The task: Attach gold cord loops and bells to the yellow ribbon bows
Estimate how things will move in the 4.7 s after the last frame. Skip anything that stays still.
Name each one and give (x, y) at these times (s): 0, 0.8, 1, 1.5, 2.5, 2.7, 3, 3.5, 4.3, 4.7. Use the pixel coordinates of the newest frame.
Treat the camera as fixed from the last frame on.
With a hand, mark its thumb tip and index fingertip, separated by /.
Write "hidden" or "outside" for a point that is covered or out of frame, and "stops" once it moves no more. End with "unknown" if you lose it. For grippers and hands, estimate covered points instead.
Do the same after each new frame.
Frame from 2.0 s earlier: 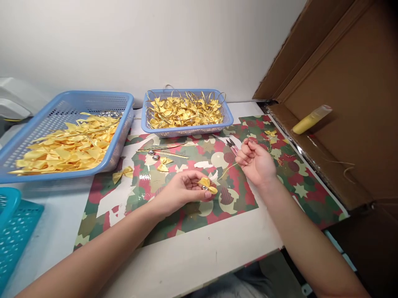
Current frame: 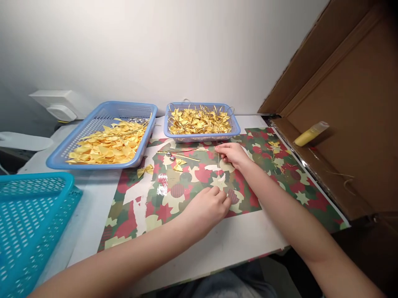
yellow ribbon bow with bell: (219, 186) (219, 183) (219, 187) (220, 198) stops
gold cord piece: hidden (182, 156) (182, 152) (205, 162) (212, 175) (212, 174) (213, 177) (212, 178) (217, 184) (218, 185)
left hand: (213, 209)/(221, 208) (233, 220)/(231, 216) (226, 198)/(223, 198) (198, 165)/(191, 177) (214, 169)/(214, 170) (216, 170)/(216, 170) (217, 170)/(216, 170) (218, 170)/(217, 170) (218, 176)/(221, 174) (218, 177)/(221, 173)
right hand: (213, 149)/(216, 149) (191, 157)/(192, 158) (196, 153)/(195, 155) (229, 157)/(220, 158) (217, 175)/(219, 176) (215, 176)/(220, 177) (218, 176)/(222, 176) (217, 175)/(222, 177) (222, 177)/(222, 182) (223, 177)/(223, 185)

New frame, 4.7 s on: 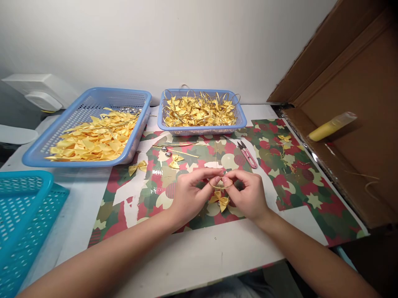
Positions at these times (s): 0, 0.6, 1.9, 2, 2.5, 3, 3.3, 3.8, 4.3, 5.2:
yellow ribbon bow with bell: (220, 199) (220, 199) (220, 199) (220, 199) (221, 200) (222, 200) (222, 195) (225, 193) (226, 190) (221, 182)
gold cord piece: (218, 187) (219, 188) (221, 196) (221, 195) (229, 183) (233, 197) (230, 192) (234, 193) (244, 195) (232, 196)
left hand: (218, 178)/(222, 174) (219, 179)/(223, 173) (219, 183)/(217, 192) (218, 183)/(218, 191) (220, 202)/(216, 194) (219, 201)/(218, 195) (219, 196)/(218, 196) (223, 195)/(216, 193) (227, 188)/(217, 203) (221, 184)/(219, 188)
right hand: (224, 178)/(224, 187) (224, 180)/(224, 191) (225, 185)/(226, 191) (226, 183)/(228, 192) (229, 181)/(230, 189) (230, 197)/(235, 206) (224, 191)/(227, 200) (230, 189)/(233, 199) (234, 185)/(235, 195) (231, 185)/(229, 194)

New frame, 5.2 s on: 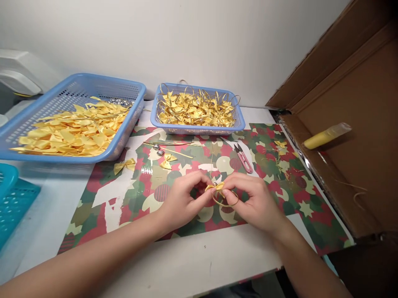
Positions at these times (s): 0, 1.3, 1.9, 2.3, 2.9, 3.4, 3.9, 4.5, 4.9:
gold cord piece: (226, 203) (222, 197) (224, 202) (225, 201) (221, 190) (223, 202) (222, 199) (221, 201) (216, 203)
left hand: (215, 189)/(212, 193) (214, 191)/(216, 191) (216, 193)/(218, 194) (217, 193)/(219, 189) (215, 192)/(218, 193) (213, 191)/(219, 192) (213, 185)/(210, 187) (215, 191)/(212, 198) (218, 192)/(213, 196)
right hand: (225, 191)/(222, 201) (221, 188)/(218, 197) (220, 192)/(216, 197) (222, 189)/(217, 194) (221, 193)/(216, 197) (221, 188)/(218, 195) (221, 185)/(220, 193) (222, 186)/(225, 197) (219, 188)/(221, 197)

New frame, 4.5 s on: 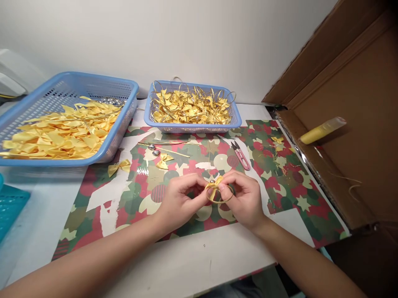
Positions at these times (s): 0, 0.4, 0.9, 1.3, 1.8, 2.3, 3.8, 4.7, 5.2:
yellow ribbon bow with bell: (214, 183) (211, 183) (211, 182) (209, 184) (210, 186) (210, 182) (201, 172) (213, 198) (219, 213)
gold cord piece: (219, 199) (214, 202) (213, 202) (210, 189) (208, 191) (203, 184) (193, 168) (197, 194) (206, 205)
needle with thin yellow thread: (210, 155) (210, 155) (210, 155) (210, 155) (210, 163) (229, 184) (215, 199) (220, 191) (221, 188)
left hand: (213, 190)/(210, 196) (215, 190)/(210, 195) (212, 187)/(208, 195) (207, 188)/(201, 198) (208, 192)/(200, 201) (202, 182)/(199, 190) (204, 171)/(193, 179) (213, 203)/(204, 209) (221, 212)/(210, 216)
right hand: (220, 185)/(222, 195) (217, 186)/(219, 195) (216, 186)/(217, 193) (216, 190)/(210, 191) (217, 184)/(220, 197) (280, 181)/(277, 193) (245, 188)/(246, 201) (211, 181)/(216, 182) (226, 162)/(227, 168)

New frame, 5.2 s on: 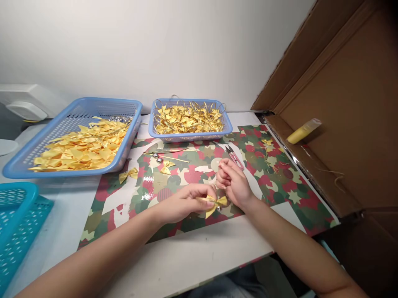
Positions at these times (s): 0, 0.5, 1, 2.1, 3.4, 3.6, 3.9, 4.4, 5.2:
yellow ribbon bow with bell: (216, 204) (202, 178) (201, 177) (201, 178) (202, 179) stops
gold cord piece: (205, 199) (191, 172) stops
needle with thin yellow thread: (218, 186) (212, 180) (213, 182) (212, 182) (213, 184) stops
left hand: (217, 203)/(209, 209) (203, 177)/(195, 186) (201, 175)/(195, 184) (203, 177)/(194, 186) stops
right hand: (220, 163)/(222, 168) (220, 180)/(216, 184) (221, 181)/(219, 186) (221, 182)/(218, 189) (221, 185)/(220, 192) (220, 184)/(220, 191) (222, 185)/(220, 193) stops

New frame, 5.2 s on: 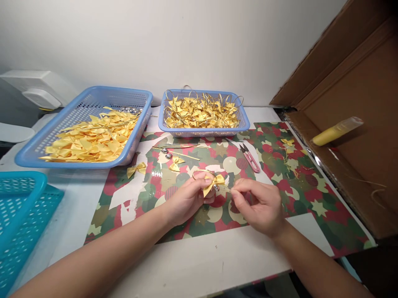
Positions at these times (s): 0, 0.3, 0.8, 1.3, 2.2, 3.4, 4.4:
left hand: (214, 181)/(206, 188) (214, 181)/(207, 189) (214, 184)/(207, 189) (213, 185)/(207, 189) (214, 182)/(203, 190) (214, 188)/(207, 192) (215, 190)/(206, 194)
right hand: (236, 192)/(235, 202) (237, 192)/(235, 203) (236, 192)/(236, 203) (234, 187)/(228, 191) (234, 188)/(229, 194) (233, 189)/(225, 195) (234, 188)/(225, 195)

